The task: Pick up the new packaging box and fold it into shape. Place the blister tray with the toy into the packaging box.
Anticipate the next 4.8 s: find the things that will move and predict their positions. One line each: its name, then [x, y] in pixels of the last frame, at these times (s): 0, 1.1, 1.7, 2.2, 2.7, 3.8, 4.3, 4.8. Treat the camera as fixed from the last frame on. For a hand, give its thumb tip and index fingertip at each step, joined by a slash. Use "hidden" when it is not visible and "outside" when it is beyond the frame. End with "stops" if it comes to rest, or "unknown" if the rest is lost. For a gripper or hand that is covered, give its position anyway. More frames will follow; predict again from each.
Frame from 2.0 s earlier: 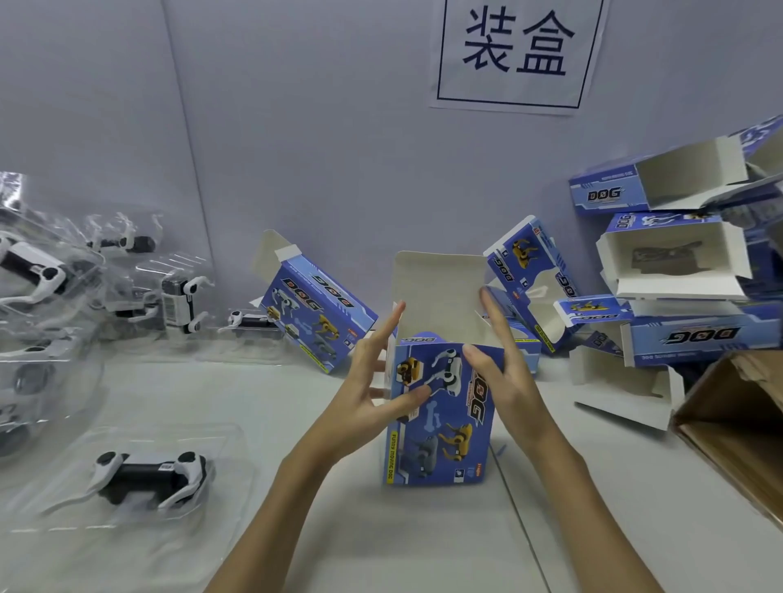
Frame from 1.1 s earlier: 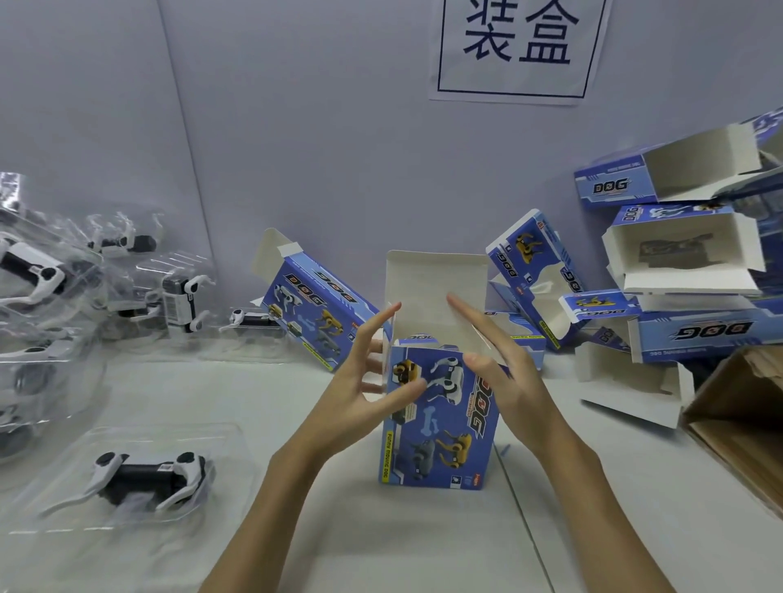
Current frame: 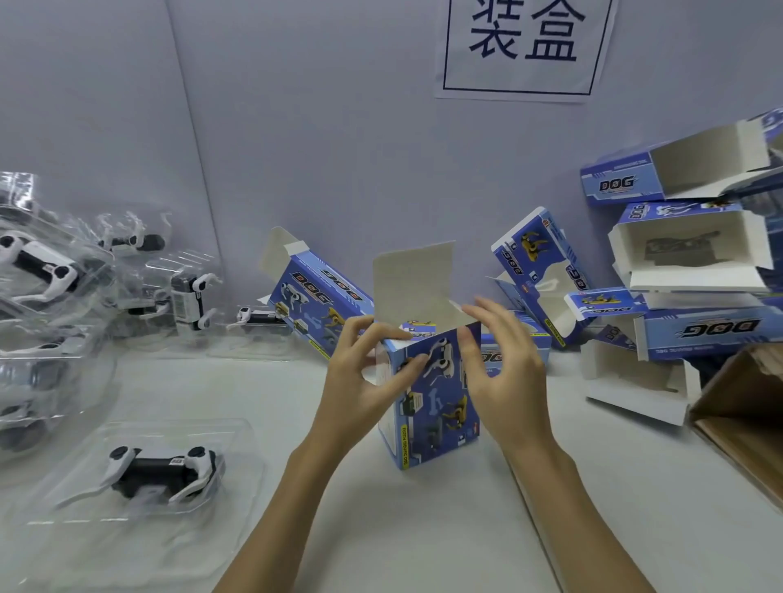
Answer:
blue DOG toy box: [434, 389] [406, 348] [393, 377] [384, 398] [296, 358] [313, 369] [329, 368] [345, 376]
clear blister tray with toy dog: [159, 479] [159, 479] [161, 474] [312, 302] [474, 277] [420, 395] [432, 386] [414, 408]
left hand: [419, 357]/[407, 338] [421, 374]/[366, 304] unknown
right hand: [464, 330]/[472, 306] [451, 334]/[479, 294] [202, 467]/[215, 420] [344, 314]/[353, 269] [499, 293]/[513, 254] [450, 389]/[436, 350] [464, 370]/[448, 344] [431, 376]/[439, 345]

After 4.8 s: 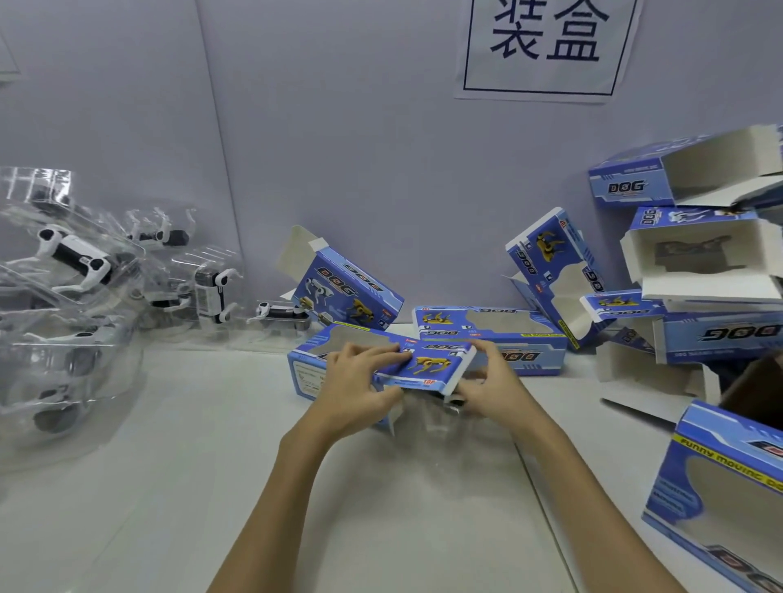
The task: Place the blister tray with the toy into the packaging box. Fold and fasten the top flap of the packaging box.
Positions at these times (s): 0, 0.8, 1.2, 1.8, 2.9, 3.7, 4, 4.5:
blue DOG toy box: [363, 370] [372, 377] [418, 379] [443, 380] [430, 390] [446, 381] [428, 384] [434, 393]
clear blister tray with toy dog: [431, 403] [368, 357] [402, 364] [432, 388] [424, 402] [432, 328] [434, 326] [432, 332]
left hand: [395, 389]/[414, 352] [408, 407]/[405, 344] [382, 334]/[370, 327] [431, 352]/[399, 297] [405, 327]/[411, 308] [422, 343]/[380, 290] [437, 357]/[395, 297] [396, 316]/[404, 317]
right hand: [447, 373]/[455, 343] [430, 369]/[425, 364] [478, 355]/[479, 363] [466, 331]/[490, 297] [450, 334]/[461, 308] [482, 341]/[477, 314] [491, 332]/[490, 314] [477, 331]/[457, 328]

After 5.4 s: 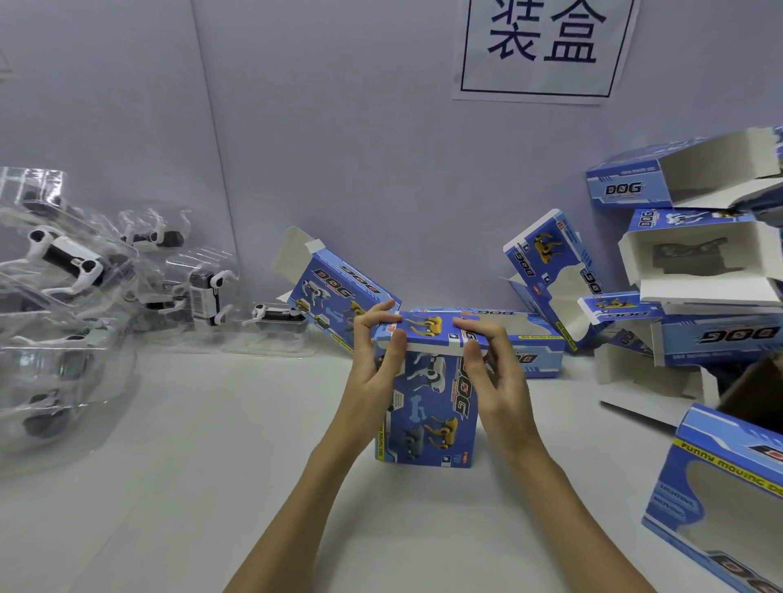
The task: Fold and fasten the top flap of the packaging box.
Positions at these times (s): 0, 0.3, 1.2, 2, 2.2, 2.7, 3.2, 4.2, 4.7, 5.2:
blue DOG toy box: [428, 394] [429, 393] [400, 370] [394, 368] [398, 364] [394, 360] [390, 361] [425, 374] [394, 380] [427, 346]
left hand: [396, 332]/[398, 318] [395, 326]/[393, 302] [453, 417]/[425, 303] [451, 409]/[420, 302] [451, 404]/[414, 299] [451, 391]/[402, 294] [448, 396]/[406, 297] [465, 395]/[428, 312] [391, 343]/[385, 349] [381, 331]/[381, 322]
right hand: [471, 342]/[460, 325] [465, 340]/[458, 321] [464, 343]/[465, 303] [449, 346]/[451, 300] [456, 351]/[459, 306] [453, 348]/[454, 303] [460, 348]/[451, 309] [473, 340]/[485, 303] [468, 401]/[455, 343] [477, 345]/[479, 362]

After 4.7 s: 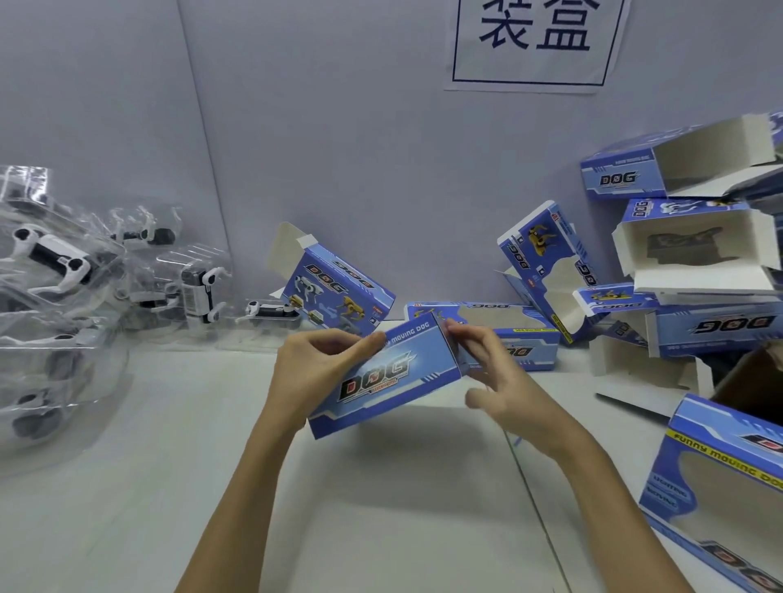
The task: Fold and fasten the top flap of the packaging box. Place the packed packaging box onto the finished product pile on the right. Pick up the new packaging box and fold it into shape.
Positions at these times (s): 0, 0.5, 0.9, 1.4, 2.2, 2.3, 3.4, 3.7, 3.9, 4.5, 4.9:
blue DOG toy box: [384, 374] [418, 339] [409, 320] [404, 331] outside outside hidden hidden hidden hidden hidden
clear blister tray with toy dog: hidden [418, 334] [410, 315] [406, 323] outside outside hidden hidden hidden hidden hidden
blue DOG toy box: [719, 492] [719, 492] [719, 492] [719, 492] [719, 492] [719, 492] [433, 360] [424, 305] [453, 323] [428, 380] [429, 386]
left hand: [379, 336]/[374, 343] [370, 325]/[371, 316] [360, 325]/[357, 308] [357, 323]/[357, 311] [337, 320]/[381, 347] [347, 324]/[390, 352] [425, 371]/[378, 326] [403, 338]/[398, 339] [427, 379]/[409, 362] [414, 343]/[392, 292] [413, 346]/[396, 304]
right hand: [459, 394]/[445, 336] [467, 338]/[471, 355] [471, 334]/[464, 316] [459, 344]/[468, 328] outside [773, 265]/[781, 281] [435, 350]/[456, 310] [454, 330]/[489, 313] [470, 328]/[516, 284] [438, 352]/[473, 297] [434, 360]/[473, 296]

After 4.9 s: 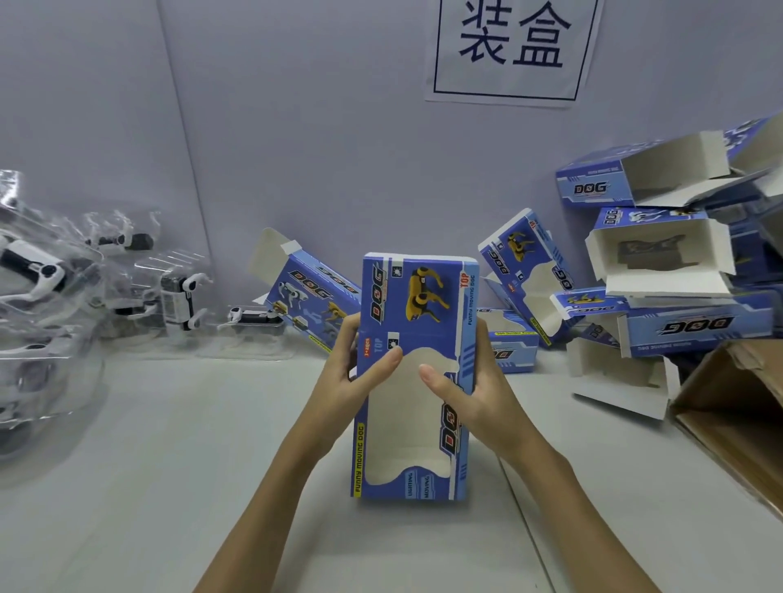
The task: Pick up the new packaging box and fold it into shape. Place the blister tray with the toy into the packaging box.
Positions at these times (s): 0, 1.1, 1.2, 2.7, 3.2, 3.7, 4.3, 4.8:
blue DOG toy box: [415, 389] [416, 385] [416, 391] hidden hidden [325, 361] [295, 341] [305, 330]
clear blister tray with toy dog: [24, 264] [24, 264] [24, 264] [24, 264] [127, 255] [241, 245] [429, 301] [457, 308]
left hand: [398, 350]/[381, 309] [413, 365]/[369, 300] [416, 371]/[374, 302] unknown
right hand: [418, 363]/[455, 301] [445, 341]/[464, 295] [428, 353]/[451, 311] [143, 335]/[90, 266] unknown

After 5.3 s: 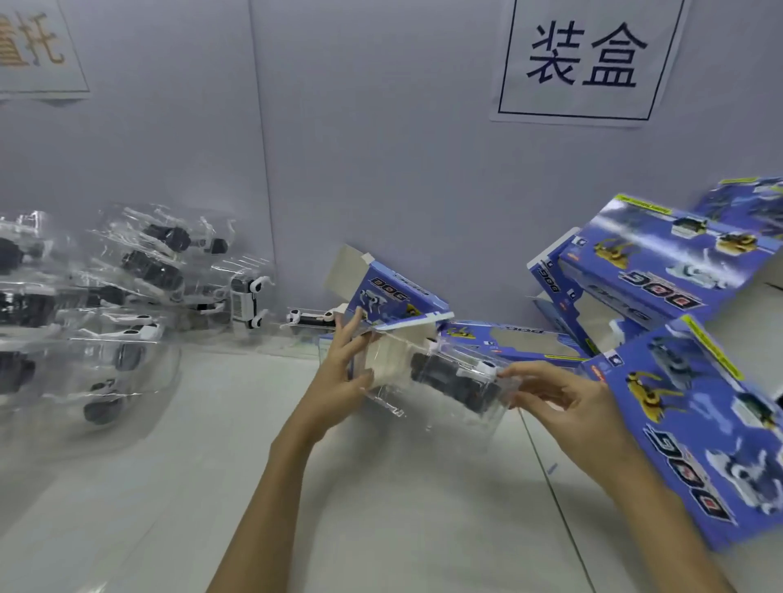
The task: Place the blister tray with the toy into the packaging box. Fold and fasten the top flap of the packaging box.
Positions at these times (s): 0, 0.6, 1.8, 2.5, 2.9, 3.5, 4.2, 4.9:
blue DOG toy box: [382, 352] [375, 355] [379, 359] [405, 361] [408, 360] [466, 383] [475, 371] [479, 398]
clear blister tray with toy dog: [450, 381] [456, 379] [464, 373] [463, 385] [479, 363] [460, 378] [458, 394] [473, 421]
left hand: [369, 373]/[381, 319] [375, 379]/[389, 350] [392, 387]/[394, 356] [442, 392]/[434, 355] [422, 408]/[415, 343] [431, 353]/[417, 333] [463, 364]/[426, 305] [468, 361]/[452, 322]
right hand: [507, 395]/[500, 376] [505, 383]/[500, 366] [476, 390]/[510, 358] [461, 395]/[493, 357] [486, 369]/[500, 340] [497, 366]/[519, 317] [493, 335]/[499, 329] [502, 344]/[499, 332]

